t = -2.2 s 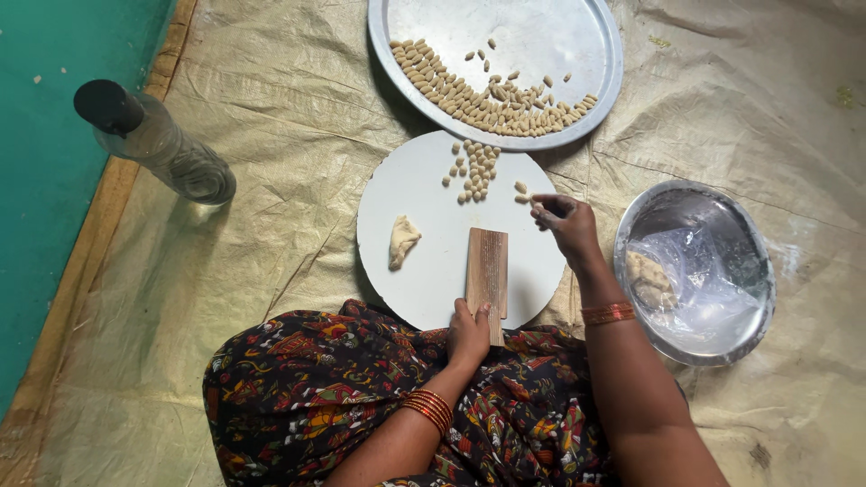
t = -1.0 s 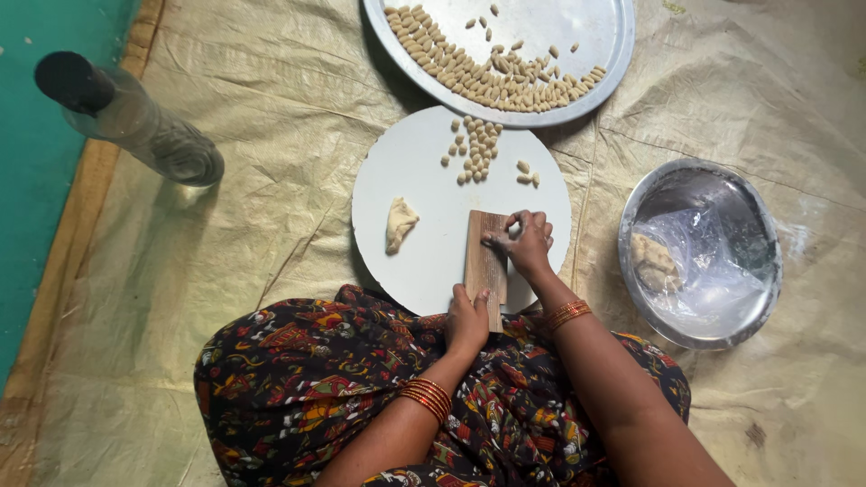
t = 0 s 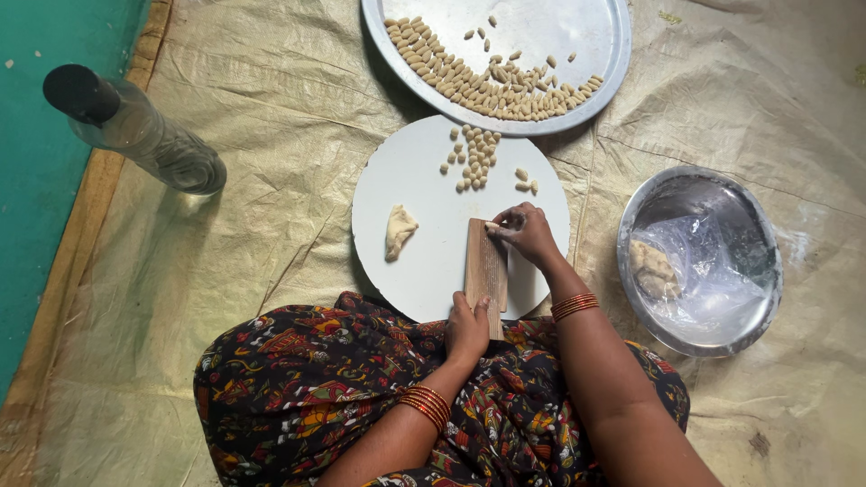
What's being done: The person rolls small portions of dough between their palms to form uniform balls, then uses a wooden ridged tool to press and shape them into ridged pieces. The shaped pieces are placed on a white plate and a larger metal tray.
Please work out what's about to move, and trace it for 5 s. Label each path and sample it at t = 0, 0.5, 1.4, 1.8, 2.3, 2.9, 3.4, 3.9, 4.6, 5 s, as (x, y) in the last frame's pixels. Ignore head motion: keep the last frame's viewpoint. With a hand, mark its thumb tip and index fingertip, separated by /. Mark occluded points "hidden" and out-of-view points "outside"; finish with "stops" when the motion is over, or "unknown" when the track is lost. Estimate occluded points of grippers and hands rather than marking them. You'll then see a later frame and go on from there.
bunch of small dough balls: (474, 157) (474, 157) (466, 157) (459, 169) (434, 213) stops
small dough piece: (491, 225) (535, 200) stops
small dough piece: hidden hidden hidden hidden hidden hidden hidden (511, 206) (512, 239) (500, 242)
right hand: (492, 232)/(496, 225) (533, 200)/(533, 196) (463, 151)/(480, 131) (460, 163)/(458, 159) (444, 182)/(434, 169) (456, 148)/(452, 138) (465, 200)/(461, 190) (514, 210)/(511, 195) (510, 240)/(511, 235) (501, 242)/(503, 238)

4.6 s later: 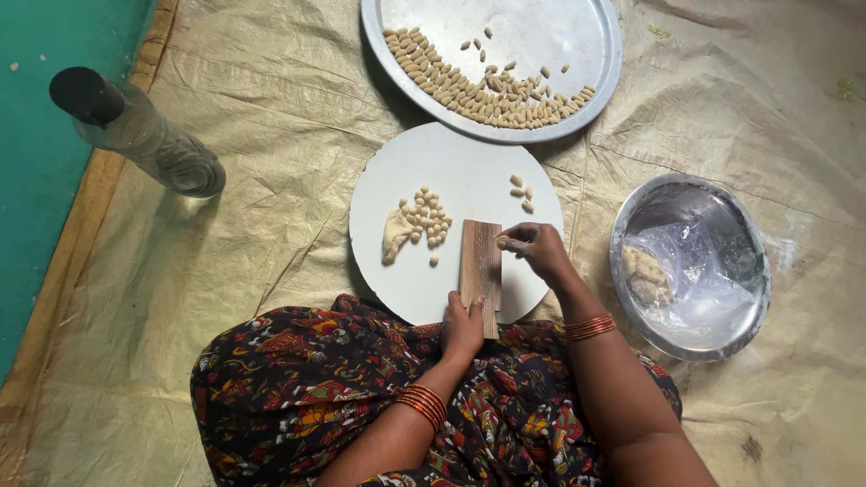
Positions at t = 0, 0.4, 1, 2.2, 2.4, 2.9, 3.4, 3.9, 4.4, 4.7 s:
wooden ridged board: (480, 271) (482, 273) (483, 273) (483, 275) (482, 276) (484, 291) (485, 276) stops
small dough piece: (502, 242) (491, 246) (486, 248) (485, 225) (510, 206) (509, 195) stops
small dough piece: hidden hidden hidden hidden hidden hidden (491, 222) (486, 251) (485, 233) (491, 229)
right hand: (500, 243)/(501, 238) (492, 245)/(494, 241) (486, 243)/(498, 235) (486, 232)/(486, 226) (507, 206)/(512, 197) (453, 251)/(441, 226) (490, 224)/(490, 220) (483, 250)/(491, 248) (481, 226)/(503, 224) (491, 218)/(499, 225)

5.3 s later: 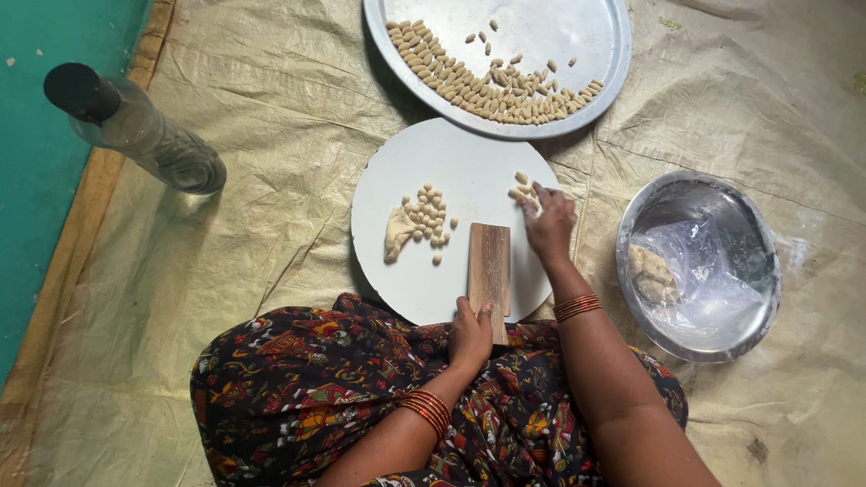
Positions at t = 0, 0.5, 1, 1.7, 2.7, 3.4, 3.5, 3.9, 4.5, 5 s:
wooden ridged board: (489, 275) (488, 290) (490, 274) (490, 273) (490, 274) (492, 295) (490, 297) (490, 273) stops
small dough piece: (453, 222) (453, 227) (497, 240) (490, 238) (491, 227) (527, 204) (527, 204) (527, 204) hidden hidden
small dough piece: hidden hidden (447, 235) (447, 235) (447, 235) (445, 237) (454, 235) (489, 227) (489, 248) (489, 236)
right hand: (522, 201)/(531, 189) (460, 243)/(454, 224) (498, 240)/(500, 236) (487, 234)/(507, 231) (494, 229)/(495, 222) (451, 245)/(447, 236) (449, 241)/(445, 236) (486, 230)/(487, 227) (483, 253)/(501, 243) (485, 228)/(506, 228)

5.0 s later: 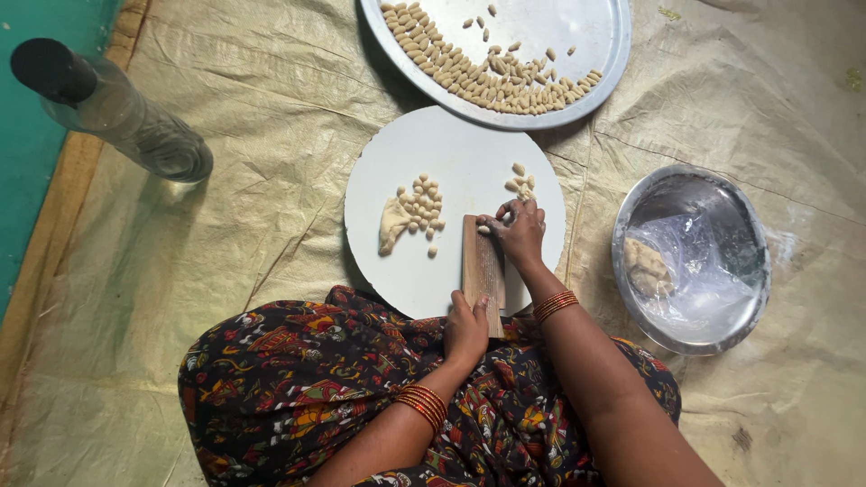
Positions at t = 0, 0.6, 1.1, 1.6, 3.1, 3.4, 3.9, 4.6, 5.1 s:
small dough piece: (483, 229) (483, 227) (485, 222) (503, 189) stops
small dough piece: hidden hidden hidden hidden (480, 239) (483, 227) (484, 225) (482, 223) (519, 201)
right hand: (479, 220)/(500, 221) (489, 237)/(492, 225) (488, 227)/(492, 221) (465, 222)/(461, 208) (476, 237)/(494, 233) (478, 223)/(500, 223) (486, 219)/(492, 221) (483, 224)/(489, 221) (518, 198)/(518, 200)

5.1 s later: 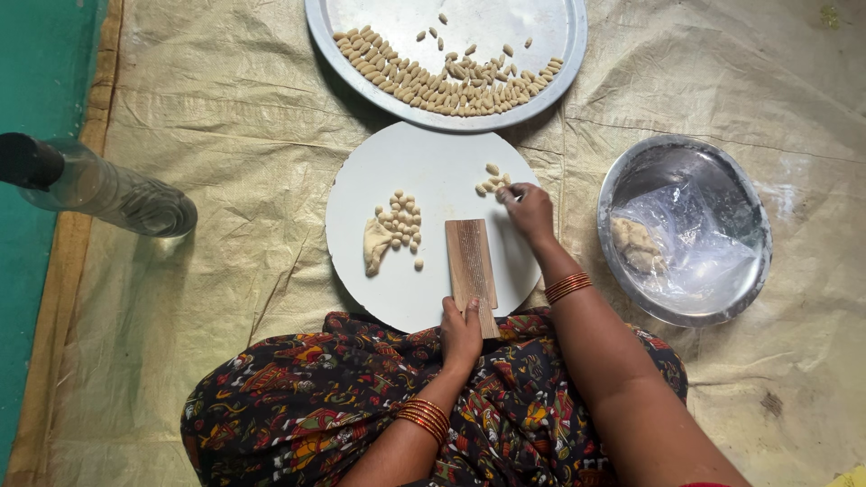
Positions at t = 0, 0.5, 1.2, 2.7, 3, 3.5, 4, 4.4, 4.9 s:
small dough piece: hidden (481, 194) (458, 202) (481, 229) (474, 241) (462, 235) (460, 221) (462, 218) (463, 210)
right hand: (500, 193)/(501, 195) (484, 196)/(481, 191) (455, 204)/(454, 201) (477, 228)/(481, 224) (472, 241)/(476, 235) (456, 238)/(470, 235) (455, 214)/(475, 216) (466, 213)/(467, 213) (466, 212)/(471, 210)

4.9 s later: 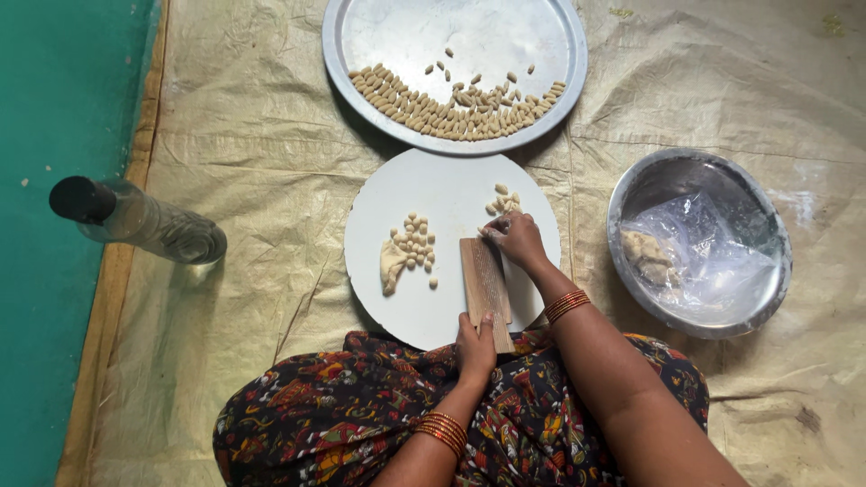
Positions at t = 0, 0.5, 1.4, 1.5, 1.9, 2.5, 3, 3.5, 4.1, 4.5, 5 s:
small dough piece: (483, 230) (476, 202) stops
small dough piece: hidden hidden (480, 222) (492, 226) (491, 252) (478, 258) (482, 242) (479, 244) (507, 203) hidden hidden
small dough piece: hidden hidden (433, 253) (433, 253) (433, 253) (433, 253) (433, 253) (433, 253) (433, 253) (429, 251) (466, 242)
right hand: (485, 231)/(491, 229) (466, 233)/(460, 225) (480, 224)/(477, 215) (490, 221)/(486, 214) (491, 249)/(488, 240) (474, 257)/(495, 249) (478, 234)/(493, 234) (481, 251)/(486, 241) (503, 200)/(501, 194) (441, 260)/(426, 244) (470, 240)/(464, 232)

